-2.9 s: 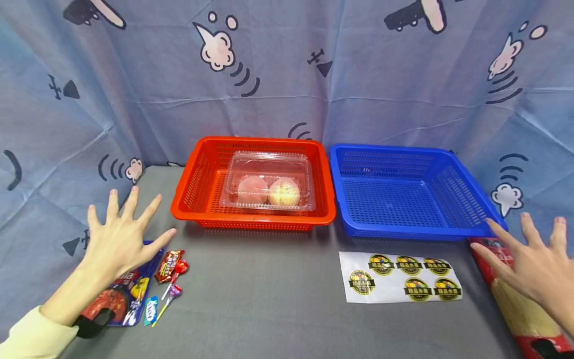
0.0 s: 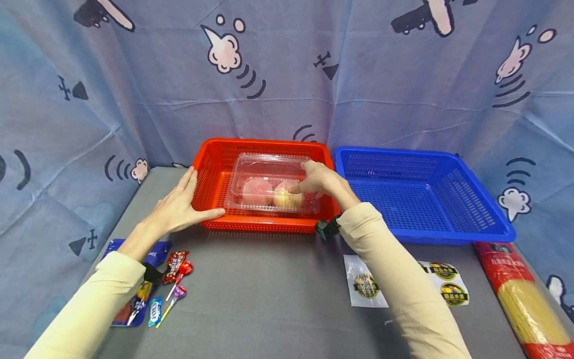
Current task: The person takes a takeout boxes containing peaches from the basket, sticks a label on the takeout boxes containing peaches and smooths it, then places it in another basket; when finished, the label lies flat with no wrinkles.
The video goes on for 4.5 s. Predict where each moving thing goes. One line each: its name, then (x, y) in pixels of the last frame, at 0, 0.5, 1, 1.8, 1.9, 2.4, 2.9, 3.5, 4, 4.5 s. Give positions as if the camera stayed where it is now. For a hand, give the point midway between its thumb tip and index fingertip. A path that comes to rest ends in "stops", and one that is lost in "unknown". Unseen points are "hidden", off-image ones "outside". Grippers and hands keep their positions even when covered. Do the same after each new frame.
clear plastic takeout box with two peaches: (273, 185) (265, 184) (265, 185) (262, 181) (260, 180) (255, 177) (251, 176) (253, 166) (266, 196) (276, 255)
right hand: (305, 176) (306, 175) (309, 176) (303, 181) (300, 179) (297, 174) (295, 170) (305, 167) (332, 209) (343, 259)

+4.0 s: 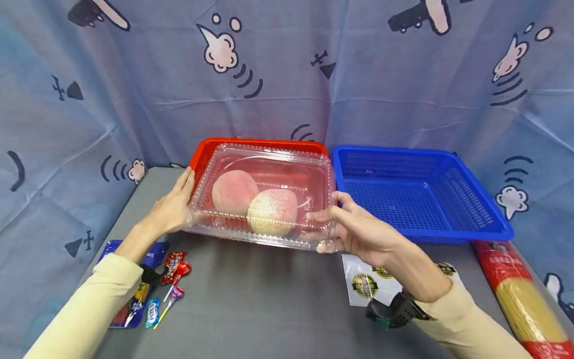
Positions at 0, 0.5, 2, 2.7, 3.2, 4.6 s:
clear plastic takeout box with two peaches: (263, 195) (273, 255) (280, 277) stops
right hand: (329, 208) (341, 259) (337, 286) (355, 275) (369, 278) (369, 286)

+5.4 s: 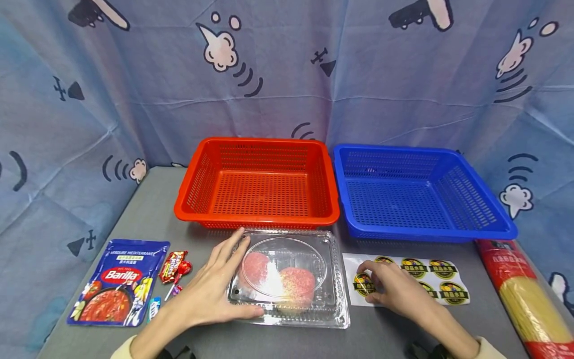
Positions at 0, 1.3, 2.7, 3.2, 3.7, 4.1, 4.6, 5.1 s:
round black and gold label sticker: (365, 284) (363, 270) (288, 258) (278, 261) (276, 263) (275, 264) (276, 263) hidden
right hand: (369, 288) (370, 269) (297, 262) (288, 264) (285, 266) (286, 269) (277, 267) (276, 270)

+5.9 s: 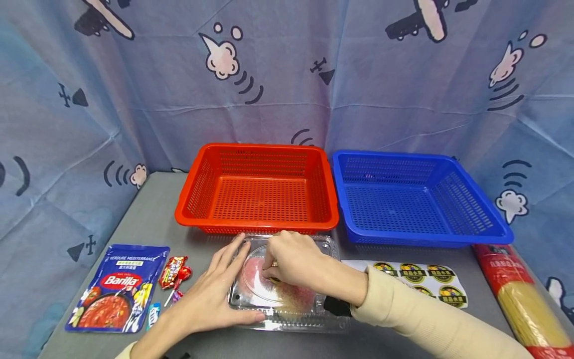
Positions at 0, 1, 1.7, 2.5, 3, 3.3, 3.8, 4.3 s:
right hand: (274, 274) (289, 271) (301, 277) (316, 281) (315, 281) (304, 277) stops

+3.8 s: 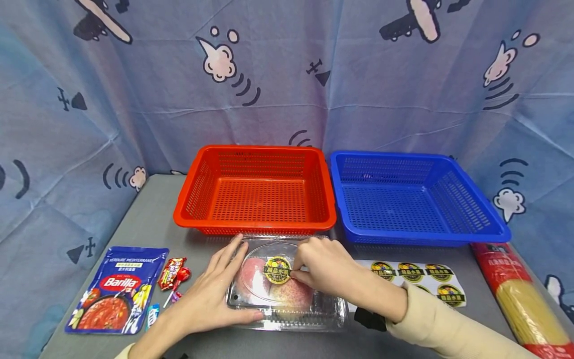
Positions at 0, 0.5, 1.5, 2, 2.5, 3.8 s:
clear plastic takeout box with two peaches: hidden hidden (282, 279) (282, 280) (285, 283) (354, 200)
round black and gold label sticker: (278, 270) (278, 270) (279, 269) (278, 269) (281, 273) (346, 187)
right hand: (305, 276) (301, 277) (340, 243) (429, 214) (481, 210) (484, 213)

